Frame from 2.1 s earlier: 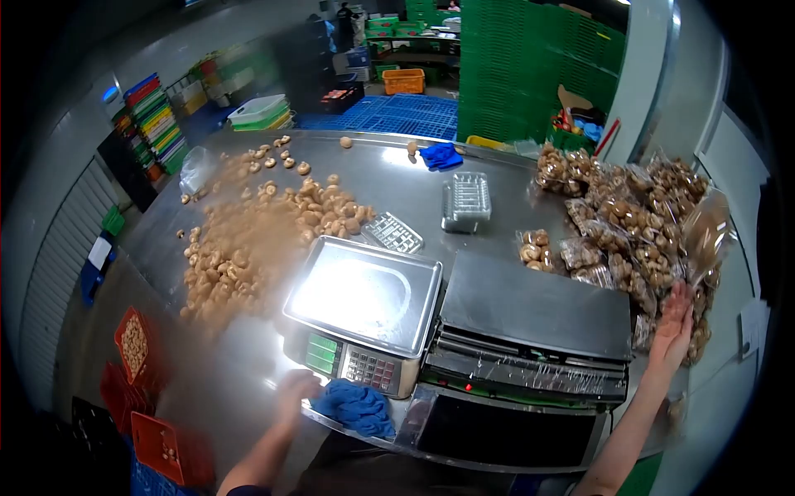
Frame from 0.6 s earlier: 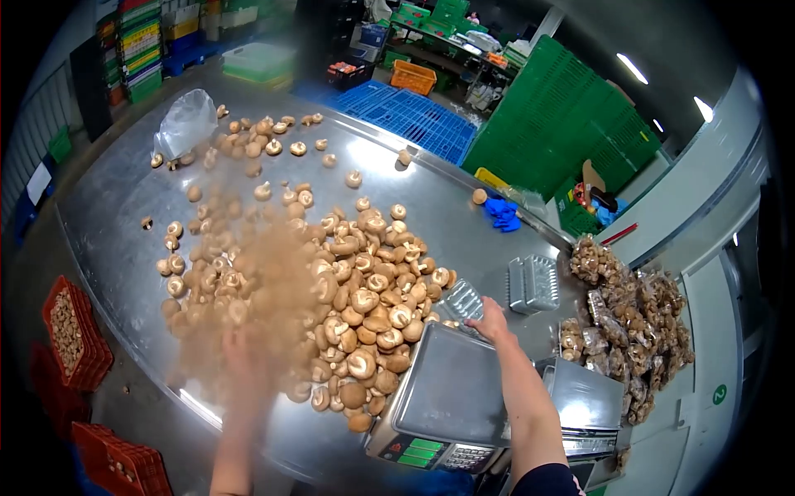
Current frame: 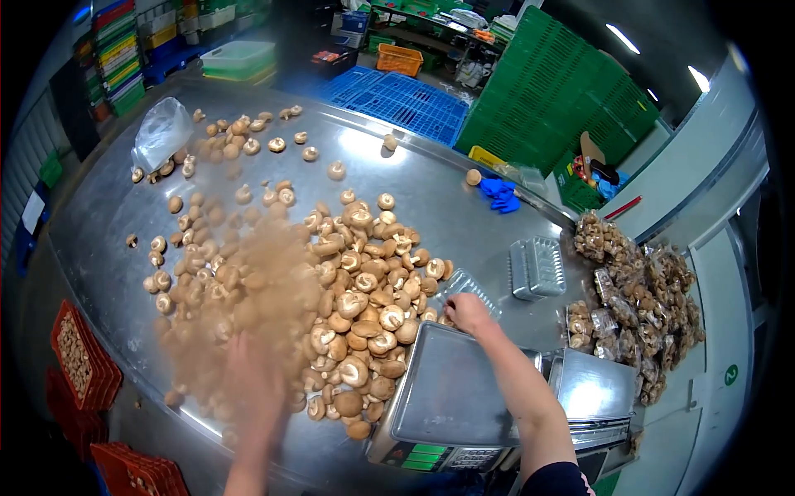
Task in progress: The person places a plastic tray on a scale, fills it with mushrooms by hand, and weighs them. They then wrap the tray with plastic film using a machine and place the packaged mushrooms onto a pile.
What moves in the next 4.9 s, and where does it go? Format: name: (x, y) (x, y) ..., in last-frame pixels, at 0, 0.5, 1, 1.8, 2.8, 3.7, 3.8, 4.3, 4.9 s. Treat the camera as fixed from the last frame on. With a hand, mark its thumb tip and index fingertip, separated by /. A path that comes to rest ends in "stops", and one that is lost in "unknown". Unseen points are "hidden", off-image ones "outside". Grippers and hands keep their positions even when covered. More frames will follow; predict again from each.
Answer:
clear plastic mushroom tray: (468, 295) (458, 290) (459, 293) (460, 297) (460, 294) (373, 406) (370, 458) (314, 457) (304, 409)
left hand: (271, 370)/(259, 343) (260, 377)/(246, 352) (282, 382)/(269, 360) (300, 347)/(282, 320) (282, 383)/(268, 365) (333, 415)/(310, 372) (342, 440)/(336, 410) (268, 459)/(269, 454) (264, 392)/(270, 389)
right hand: (447, 313)/(449, 310) (458, 315)/(457, 310) (455, 309)/(456, 304) (454, 315)/(472, 276) (455, 314)/(474, 278) (400, 446)/(380, 378) (380, 486)/(346, 428) (358, 470)/(355, 451) (336, 405)/(330, 402)

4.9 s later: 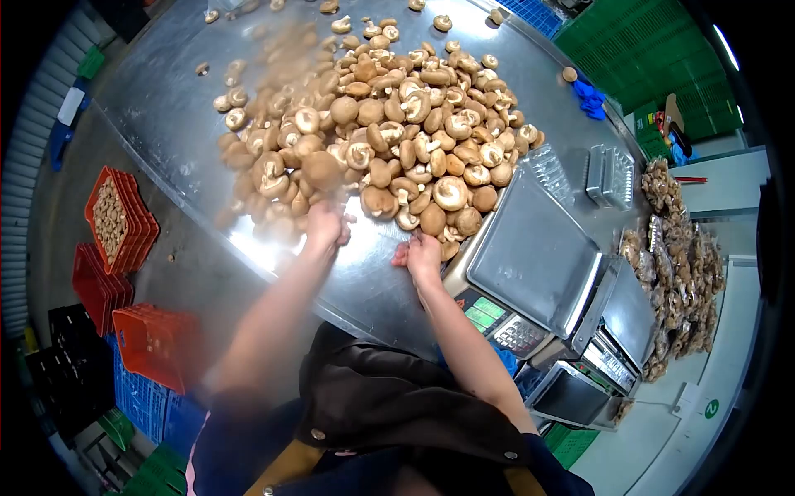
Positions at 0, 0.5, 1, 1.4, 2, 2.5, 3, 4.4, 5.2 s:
clear plastic mushroom tray: (374, 238) (383, 226) (378, 242) (470, 243) (524, 275) (527, 273) (527, 273) (527, 273) (538, 274)
large brown mushroom: hidden hidden hidden hidden hidden hidden (506, 276) (542, 285) (533, 271)
brown mushroom: hidden hidden hidden hidden hidden hidden (551, 309) (550, 305) (542, 289)
left hand: (338, 210)/(344, 208) (333, 222)/(334, 211) (326, 236)/(329, 226) (436, 245)/(432, 229) (480, 259)/(484, 240) (400, 247)/(407, 217) (503, 290)/(519, 257) (539, 301)/(548, 248) (552, 283)/(548, 248)
right hand: (411, 237)/(404, 234) (410, 244)/(411, 232) (423, 258)/(424, 241) (516, 277)/(517, 262) (560, 312)/(561, 302) (433, 210)/(441, 190) (548, 323)/(565, 297) (584, 318)/(588, 298) (556, 283)/(570, 268)

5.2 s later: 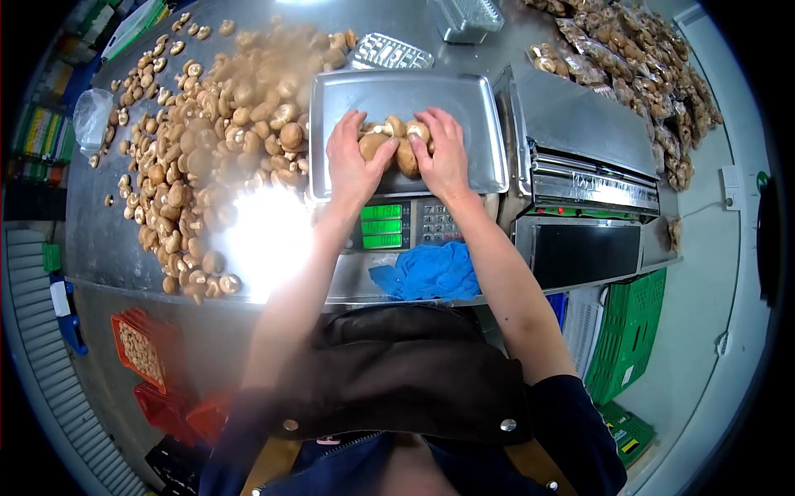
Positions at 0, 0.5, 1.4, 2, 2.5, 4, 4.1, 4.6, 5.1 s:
clear plastic mushroom tray: (396, 146) (396, 150) (551, 135) (615, 138) (629, 142) (607, 247) (609, 250) (609, 250) (541, 311)
large brown mushroom: (374, 148) (370, 152) (524, 128) (607, 135) (622, 138) (595, 252) (600, 255) (603, 254) (525, 319)
brown mushroom: (407, 156) (404, 157) (555, 150) (624, 147) (626, 147) (603, 260) (609, 264) (609, 263) (545, 323)
sheet of clear plastic film: hidden hidden hidden hidden (626, 191) (593, 245) (597, 249) (600, 250) (541, 311)
left hand: (395, 144)/(363, 116) (337, 166)/(321, 140) (509, 154)/(501, 107) (588, 141)/(589, 116) (587, 184)/(601, 177) (548, 222)/(535, 239) (534, 220)/(523, 246) (576, 228)/(561, 251) (495, 302)/(489, 316)
right hand: (411, 140)/(423, 114) (458, 155)/(467, 136) (594, 153)/(589, 133) (641, 158)/(637, 144) (654, 201)/(651, 193) (634, 236)/(626, 245) (636, 238)/(625, 252) (640, 242)/(630, 253) (572, 299)/(572, 303)

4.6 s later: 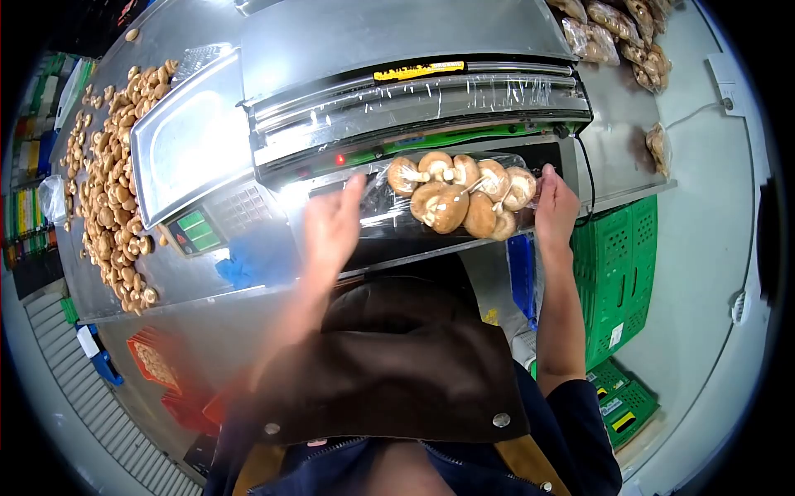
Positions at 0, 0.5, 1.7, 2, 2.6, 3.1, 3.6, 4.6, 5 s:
clear plastic mushroom tray: (457, 197) (390, 289) (315, 377) (338, 309) hidden hidden hidden hidden hidden
clear plastic mushroom tray: (202, 60) (202, 60) (202, 60) (202, 60) (202, 60) (202, 60) (202, 60) (166, 71) (95, 273)
large brown mushroom: (440, 206) (366, 300) hidden hidden hidden hidden hidden hidden hidden
brown mushroom: (479, 215) (409, 301) hidden hidden hidden hidden hidden hidden hidden
sheet of clear plastic film: (441, 200) (390, 289) (317, 374) (340, 307) hidden hidden hidden hidden hidden
left hand: (354, 181)/(355, 216) (314, 285)/(314, 301) (323, 379)/(362, 341) (271, 280)/(297, 258) (220, 258)/(231, 246) (158, 290)/(163, 284) (133, 313)/(136, 308) (132, 276)/(133, 270) (96, 279)/(97, 272)
right hand: (546, 170)/(539, 190) (451, 267)/(454, 271) (352, 350)/(322, 305) (369, 319)/(360, 286) unknown

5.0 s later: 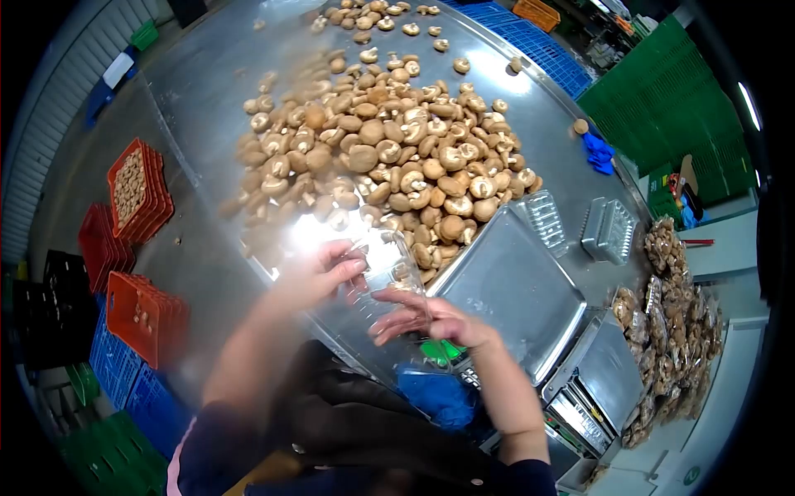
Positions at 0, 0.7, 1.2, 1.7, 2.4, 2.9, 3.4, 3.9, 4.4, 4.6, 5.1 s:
clear plastic mushroom tray: (388, 283) (346, 249) (361, 214) (403, 248) (510, 315) (517, 321) (517, 321) (504, 312) (555, 348) (599, 381) (620, 399)
brown mushroom: hidden hidden hidden hidden hidden hidden (523, 304) (507, 290) (554, 322) (604, 362) (628, 386)
left hand: (356, 265)/(359, 254) (328, 223)/(332, 222) (331, 200)/(335, 192) (359, 238)/(363, 224) (448, 310)/(460, 280) (392, 323)/(397, 304) (510, 322)/(528, 298) (461, 271)/(467, 258) (516, 324)/(521, 314) (580, 367)/(584, 357) (606, 391)/(609, 381)
right hand: (436, 324)/(383, 294) (378, 260)/(379, 256) (395, 229)/(393, 223) (440, 286)/(458, 262) (529, 353)/(545, 334) (500, 372)/(504, 362) (416, 387)/(412, 374) (538, 342)/(541, 332) (581, 369)/(582, 359) (613, 396)/(613, 386) (624, 419)/(627, 411)

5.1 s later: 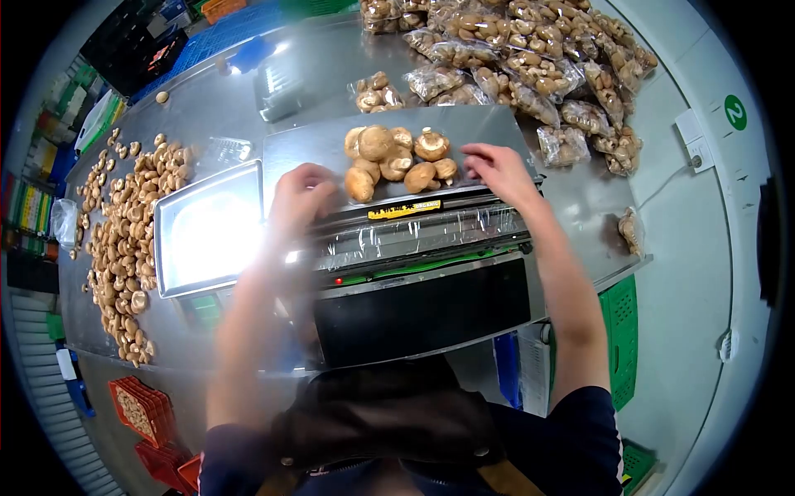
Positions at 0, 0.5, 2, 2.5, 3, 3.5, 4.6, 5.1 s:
clear plastic mushroom tray: (397, 164) (402, 160) (431, 345) (457, 362) (426, 374) (402, 369) (366, 376) (357, 385)
brown mushroom: (375, 143) (376, 142) (407, 347) (451, 362) (414, 372) (391, 366) (338, 369) (330, 382)
sheet of clear plastic film: (416, 233) (416, 233) (413, 345) (454, 361) (409, 371) (395, 366) (371, 374) (370, 383)
left hand: (328, 190)/(328, 176) (300, 271)/(309, 261) (285, 329)/(287, 354) (398, 374)/(391, 379) (322, 351)/(328, 355) (308, 354)/(323, 364) (269, 348)/(273, 354) (278, 377)/(279, 382)
right hand: (476, 165)/(467, 153) (521, 231)/(511, 225) (499, 306)/(506, 326) (510, 324)/(505, 345) (496, 335)/(493, 357) (471, 341)/(470, 363) (461, 336)/(465, 362) (447, 351)/(450, 370)

